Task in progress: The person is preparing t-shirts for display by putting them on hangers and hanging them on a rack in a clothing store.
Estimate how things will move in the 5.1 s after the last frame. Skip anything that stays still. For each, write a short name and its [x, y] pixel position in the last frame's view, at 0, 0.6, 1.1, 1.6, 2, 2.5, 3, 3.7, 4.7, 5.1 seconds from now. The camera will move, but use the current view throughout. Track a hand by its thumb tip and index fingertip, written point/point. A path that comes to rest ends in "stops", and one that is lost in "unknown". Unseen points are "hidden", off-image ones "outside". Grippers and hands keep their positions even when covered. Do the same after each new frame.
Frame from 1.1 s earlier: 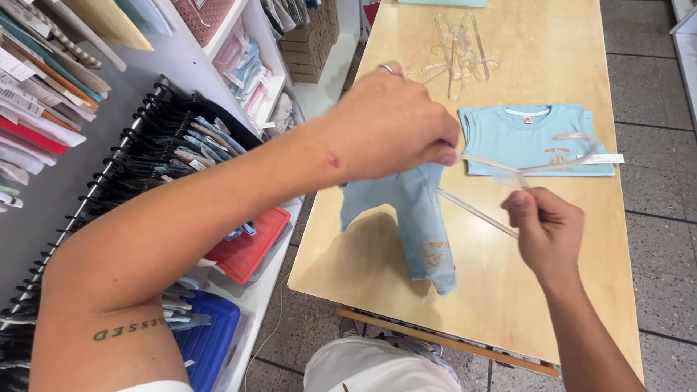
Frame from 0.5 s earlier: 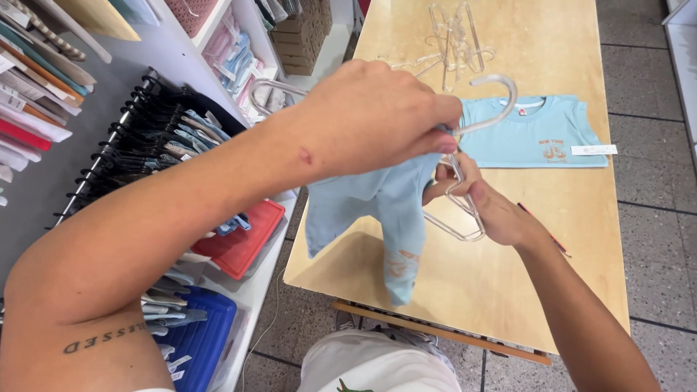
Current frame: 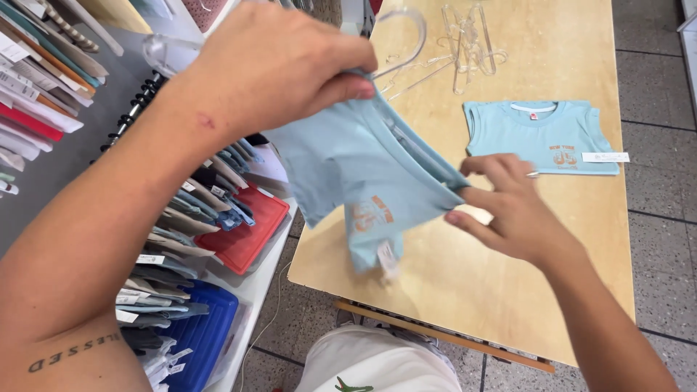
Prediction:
light blue sleeveless t-shirt: [359, 180] [398, 200] [409, 228] [413, 222] [418, 203] [364, 159] [330, 161] [381, 234] [366, 240] [366, 240]
clear plastic hanger: [370, 93] [439, 150] [472, 167] [468, 154] [460, 128] [388, 90] [325, 57] [401, 142] hidden hidden
red and dark blue striped pencil: [547, 232] [547, 232] [547, 232] [547, 232] [547, 232] [547, 232] [547, 232] [547, 232] [523, 206] [489, 206]
left hand: [370, 89]/[344, 75] [423, 160]/[421, 134] [422, 191]/[407, 141] [441, 157]/[424, 150] [425, 131]/[418, 117] unknown
right hand: [448, 215]/[458, 205] [458, 171]/[473, 171] [507, 182]/[525, 191] [452, 202]/[468, 185] [499, 210]/[532, 198] [483, 207]/[476, 208] [466, 213]/[455, 222] [480, 254]/[476, 263] [518, 229]/[530, 234] [481, 247]/[478, 246]

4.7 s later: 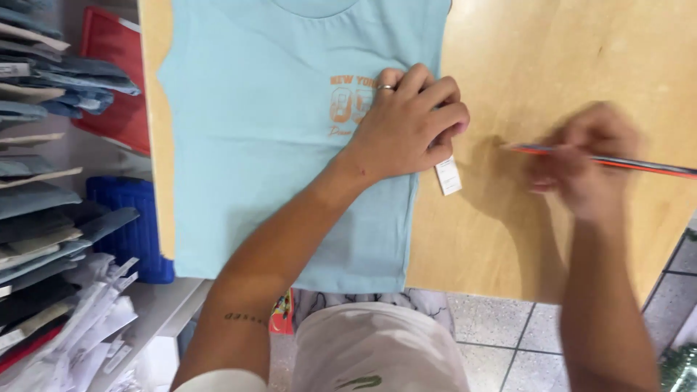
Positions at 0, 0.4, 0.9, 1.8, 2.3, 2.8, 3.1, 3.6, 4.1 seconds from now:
red and dark blue striped pencil: [610, 161] [518, 158] [487, 173] [469, 175] stops
left hand: [436, 121]/[449, 127] [449, 121]/[448, 136] [447, 119]/[445, 126] [447, 145]/[431, 154] [446, 138]/[432, 151] [447, 140]/[433, 152] [448, 146]/[434, 152] [446, 142]/[437, 150] [446, 141]/[437, 150]
right hand: [552, 143]/[572, 149] [475, 172]/[470, 172] [471, 171]/[458, 173] [454, 171]/[446, 175] stops

